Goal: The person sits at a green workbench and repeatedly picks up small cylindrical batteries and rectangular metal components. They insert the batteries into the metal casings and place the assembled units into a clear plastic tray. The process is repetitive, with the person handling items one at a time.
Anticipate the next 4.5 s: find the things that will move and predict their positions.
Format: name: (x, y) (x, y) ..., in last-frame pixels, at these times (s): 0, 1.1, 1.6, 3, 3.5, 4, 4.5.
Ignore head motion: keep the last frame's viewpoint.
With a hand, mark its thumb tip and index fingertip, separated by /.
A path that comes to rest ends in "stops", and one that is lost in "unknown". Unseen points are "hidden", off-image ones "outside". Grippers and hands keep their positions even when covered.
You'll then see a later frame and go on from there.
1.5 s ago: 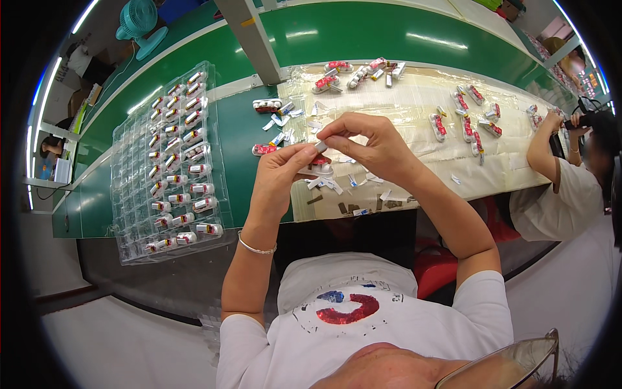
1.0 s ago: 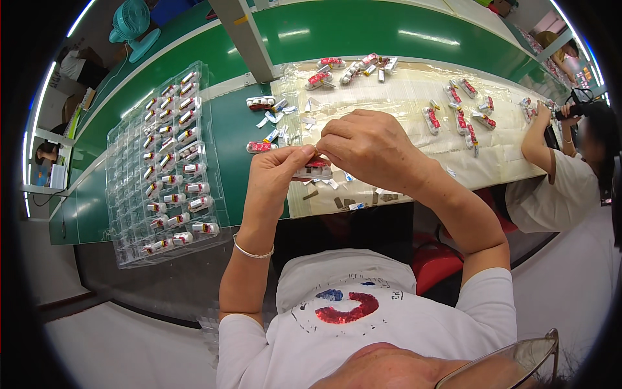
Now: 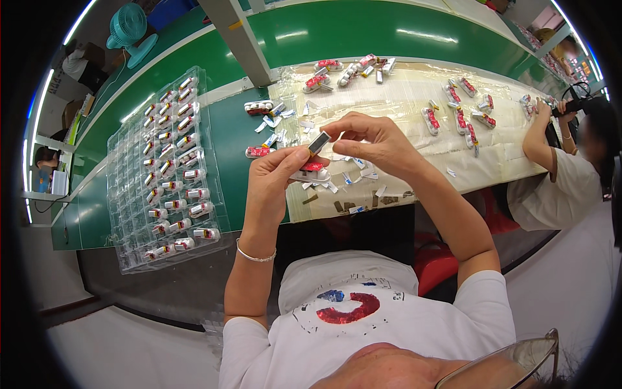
red and white casing with silver battery: (313, 168) (299, 151) (294, 155) (299, 160) (311, 155) (317, 158) (313, 153)
left hand: (300, 150)/(313, 148) (303, 164)/(292, 137) (300, 160)/(292, 136) (301, 166)/(291, 138) (288, 167)/(284, 144) (292, 175)/(288, 153) (293, 170)/(288, 151)
right hand: (338, 143)/(327, 134) (326, 150)/(318, 127) (319, 162)/(307, 141) (326, 167)/(312, 144) (317, 175)/(312, 136) (316, 174)/(312, 143) (313, 169)/(310, 135)

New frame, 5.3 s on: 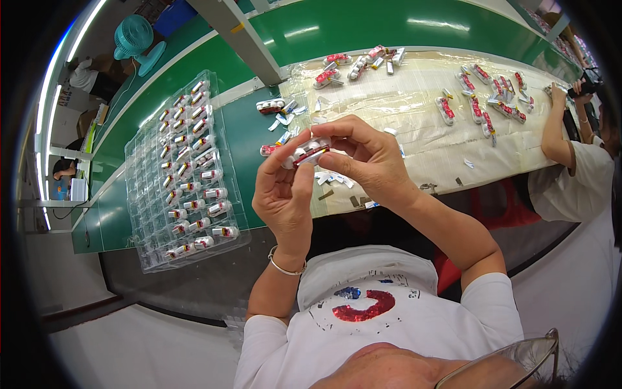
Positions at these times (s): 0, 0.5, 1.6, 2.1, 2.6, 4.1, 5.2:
red and white casing with silver battery: (308, 153) (312, 148) (152, 248) (165, 238) stops
red and white casing with silver battery: (327, 77) (327, 77) (327, 77) (327, 77) (317, 98) (311, 171) (312, 169)
left hand: (303, 164)/(291, 137) (323, 162)/(309, 140) (163, 242)/(160, 235) (161, 238)/(157, 226) (275, 166)/(270, 143) (303, 150)/(310, 147) (304, 150)/(311, 148)
right hand: (324, 159)/(316, 132) (326, 150)/(317, 127) (342, 100)/(337, 93) (350, 91)/(346, 79) (331, 101)/(330, 96) (331, 149)/(327, 143) (322, 146)/(322, 143)

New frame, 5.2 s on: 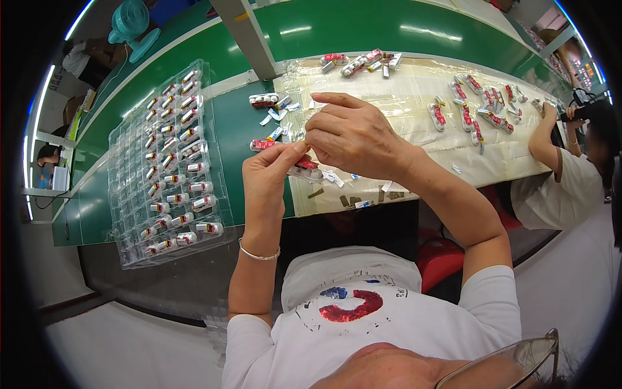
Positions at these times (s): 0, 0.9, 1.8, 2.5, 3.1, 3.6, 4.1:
red and white casing with silver battery: (306, 166) (307, 173) (294, 147) (291, 154) (293, 156) (297, 152) (304, 158)
left hand: (299, 146)/(305, 145) (294, 146)/(308, 134) (301, 158)/(286, 134) (302, 159)/(289, 137) (303, 162)/(293, 138) (304, 161)/(294, 132) (300, 171)/(286, 138)
right hand: (317, 143)/(318, 140) (320, 145)/(311, 128) (321, 147)/(313, 131) (322, 159)/(307, 138) (324, 165)/(308, 142) (326, 162)/(310, 142) (320, 175)/(310, 139)

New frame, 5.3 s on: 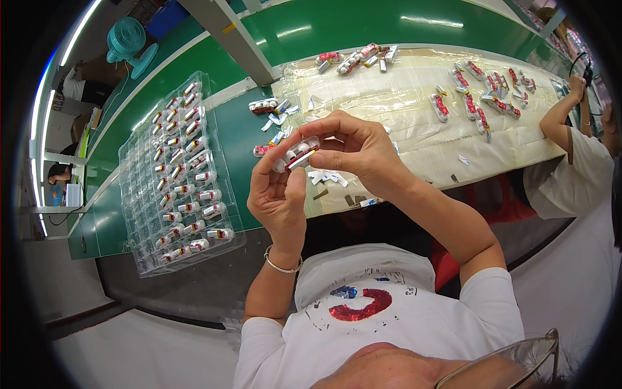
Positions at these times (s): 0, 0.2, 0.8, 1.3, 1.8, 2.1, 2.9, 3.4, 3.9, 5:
red and white casing with silver battery: (297, 156) (302, 145) (301, 146) (307, 152) (294, 158) (291, 162) (122, 260) (151, 224) stops
red and white casing with silver battery: (349, 63) (349, 63) (349, 63) (349, 63) (349, 63) (349, 63) (352, 70) (353, 73) (340, 88) (303, 162)
left hand: (293, 168)/(282, 142) (291, 155)/(289, 135) (278, 147)/(292, 134) (296, 162)/(297, 145) (301, 172)/(290, 150) (290, 176)/(283, 159) (156, 226)/(153, 222) (155, 225)/(154, 217) (202, 205)/(201, 192) (300, 149)/(308, 139)
right hand: (312, 159)/(304, 132) (311, 148)/(305, 129) (318, 132)/(308, 131) (317, 145)/(311, 132) (302, 156)/(299, 141) (293, 161)/(284, 146) (355, 76)/(347, 65) (360, 82)/(357, 64) (354, 88)/(348, 75) (316, 140)/(309, 132)

